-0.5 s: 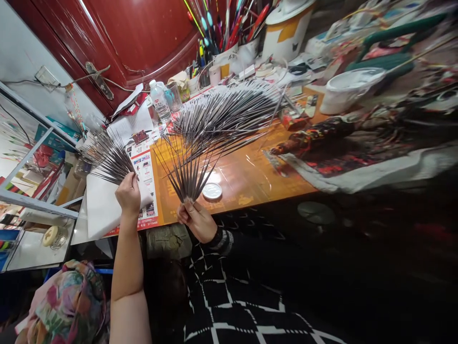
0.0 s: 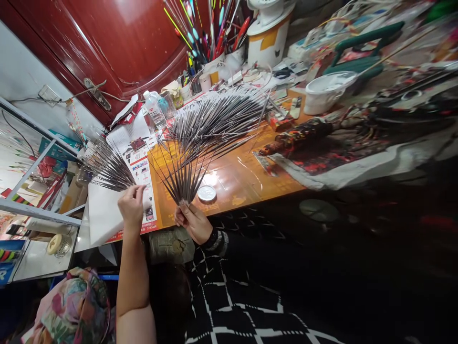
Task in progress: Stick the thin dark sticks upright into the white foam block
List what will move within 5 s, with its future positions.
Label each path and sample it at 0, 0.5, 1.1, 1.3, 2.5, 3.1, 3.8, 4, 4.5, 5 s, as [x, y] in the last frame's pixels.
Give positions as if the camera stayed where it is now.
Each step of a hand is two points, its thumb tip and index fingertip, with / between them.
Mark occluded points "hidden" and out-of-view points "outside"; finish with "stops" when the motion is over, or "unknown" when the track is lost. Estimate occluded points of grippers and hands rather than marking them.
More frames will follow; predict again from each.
bunch of thin dark sticks: [183, 183] [182, 185] [183, 185] [183, 184] [182, 186] [181, 186] [184, 190] [185, 190] [184, 191] [182, 194]
thin dark stick: hidden [125, 188] [117, 183] [116, 184] hidden hidden hidden hidden hidden hidden
left hand: [144, 185]/[145, 187] [133, 190]/[133, 191] [128, 183]/[129, 182] [129, 184]/[129, 184] [128, 183]/[129, 182] [142, 189]/[142, 191] [119, 187]/[121, 188] [123, 185]/[125, 185] [129, 189]/[130, 190] [149, 200]/[151, 200]
right hand: [181, 204]/[179, 212] [180, 205]/[177, 214] [180, 205]/[177, 214] [180, 206]/[177, 214] [180, 207]/[176, 215] [180, 207]/[175, 216] [179, 209]/[174, 217] stops

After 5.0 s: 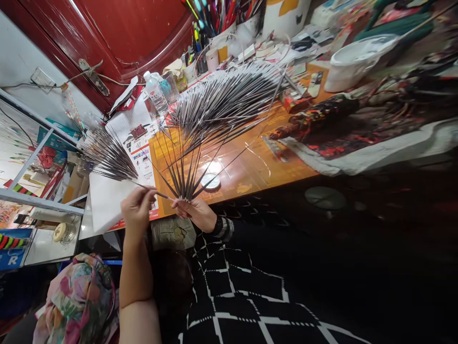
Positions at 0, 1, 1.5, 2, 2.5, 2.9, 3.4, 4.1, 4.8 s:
bunch of thin dark sticks: [183, 182] [185, 181] [183, 184] [184, 185] [184, 186] [183, 188] stops
thin dark stick: [149, 189] [121, 176] hidden hidden hidden hidden hidden hidden hidden
thin dark stick: hidden hidden [158, 188] [106, 178] [113, 180] hidden hidden hidden hidden
thin dark stick: hidden hidden hidden hidden hidden hidden [111, 187] [119, 180] hidden
left hand: [150, 189]/[151, 188] [137, 179]/[137, 183] [165, 196]/[169, 191] [110, 178]/[114, 179] [120, 182]/[123, 181] [136, 187]/[138, 189] [123, 188]/[123, 187] [129, 185]/[130, 186] [110, 188]/[114, 186]
right hand: [180, 201]/[173, 208] [181, 201]/[173, 209] [181, 204]/[173, 213] [180, 206]/[176, 215] [180, 207]/[175, 216] [180, 208]/[174, 218] stops

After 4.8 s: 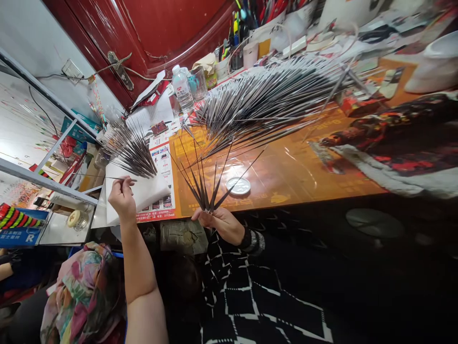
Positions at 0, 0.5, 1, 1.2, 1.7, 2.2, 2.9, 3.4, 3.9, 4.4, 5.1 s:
thin dark stick: hidden hidden [178, 195] [180, 199] [123, 176] [128, 174] hidden hidden hidden hidden hidden
thin dark stick: hidden hidden hidden hidden hidden hidden [148, 190] [130, 174] hidden hidden hidden
thin dark stick: hidden hidden hidden hidden hidden hidden hidden hidden [183, 190] [144, 185] [143, 162]
left hand: [129, 180]/[132, 179] [133, 175]/[136, 177] [171, 197]/[173, 198] [186, 206]/[189, 204] [130, 179]/[131, 180] [135, 178]/[138, 178] [157, 192]/[158, 191] [140, 178]/[141, 177] [178, 198]/[181, 195] [156, 188]/[157, 188] [157, 168]/[157, 166]

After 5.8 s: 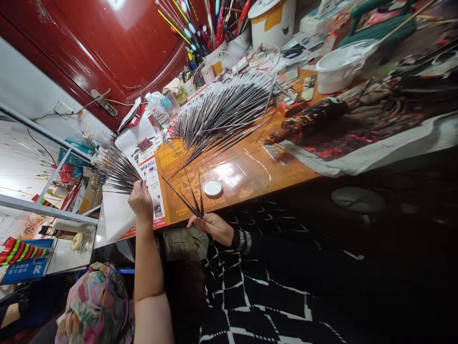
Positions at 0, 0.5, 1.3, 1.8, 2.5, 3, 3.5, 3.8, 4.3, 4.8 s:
thin dark stick: hidden hidden hidden hidden hidden hidden hidden hidden [171, 211] [125, 188]
left hand: [143, 181]/[144, 182] [144, 181]/[144, 183] [140, 180]/[141, 180] [143, 181]/[145, 182] [142, 180]/[144, 183] [143, 184]/[146, 185] [141, 183]/[139, 181] [150, 189]/[148, 190] [169, 211]/[171, 211] [135, 189]/[138, 188]

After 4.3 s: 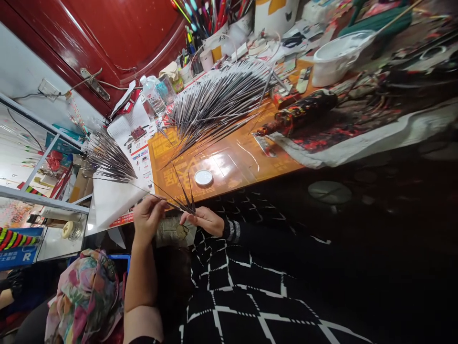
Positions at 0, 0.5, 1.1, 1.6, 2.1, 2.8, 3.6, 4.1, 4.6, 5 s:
bunch of thin dark sticks: [185, 199] [182, 197] [181, 197] [181, 199] [181, 199] [177, 208] [178, 211] hidden hidden hidden
thin dark stick: [161, 199] [116, 176] hidden hidden hidden hidden hidden hidden hidden hidden
thin dark stick: hidden hidden [170, 195] [150, 201] [114, 178] hidden hidden hidden hidden hidden
thin dark stick: hidden hidden hidden hidden hidden [168, 208] [112, 182] hidden hidden hidden
thin dark stick: hidden hidden hidden hidden hidden hidden hidden [172, 215] [105, 184] [109, 185]
left hand: [160, 199]/[162, 199] [127, 177]/[129, 177] [151, 188]/[152, 188] [154, 202]/[154, 201] [124, 180]/[124, 179] [172, 213]/[176, 211] [121, 185]/[122, 182] [175, 222]/[182, 222] [109, 185]/[110, 185] [116, 186]/[118, 187]
right hand: [187, 215]/[181, 224] [187, 214]/[181, 222] [186, 214]/[180, 223] [185, 216]/[180, 225] [185, 216]/[181, 228] [182, 223]/[180, 234] [182, 225]/[181, 234] [180, 228]/[180, 237] stops

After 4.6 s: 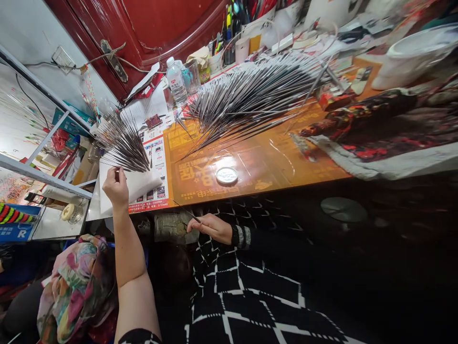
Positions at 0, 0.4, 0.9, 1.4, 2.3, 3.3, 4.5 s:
thin dark stick: [190, 214] [190, 216] [190, 215] [119, 171] hidden hidden hidden
left hand: [121, 168]/[121, 169] [126, 171]/[128, 172] [193, 217]/[201, 218] [124, 173]/[126, 175] [153, 180]/[153, 179] [153, 181]/[155, 179] [150, 180]/[150, 175]
right hand: [192, 223]/[189, 233] [191, 224]/[188, 233] [192, 227]/[188, 236] [188, 228]/[186, 232] [157, 165]/[155, 158] [153, 157]/[150, 159] [152, 158]/[151, 154]

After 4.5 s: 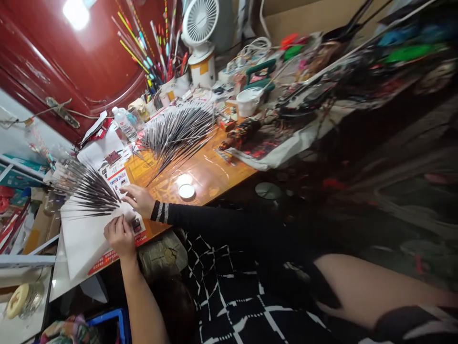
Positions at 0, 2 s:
left hand: [124, 220]/[123, 215] [200, 117]/[196, 109]

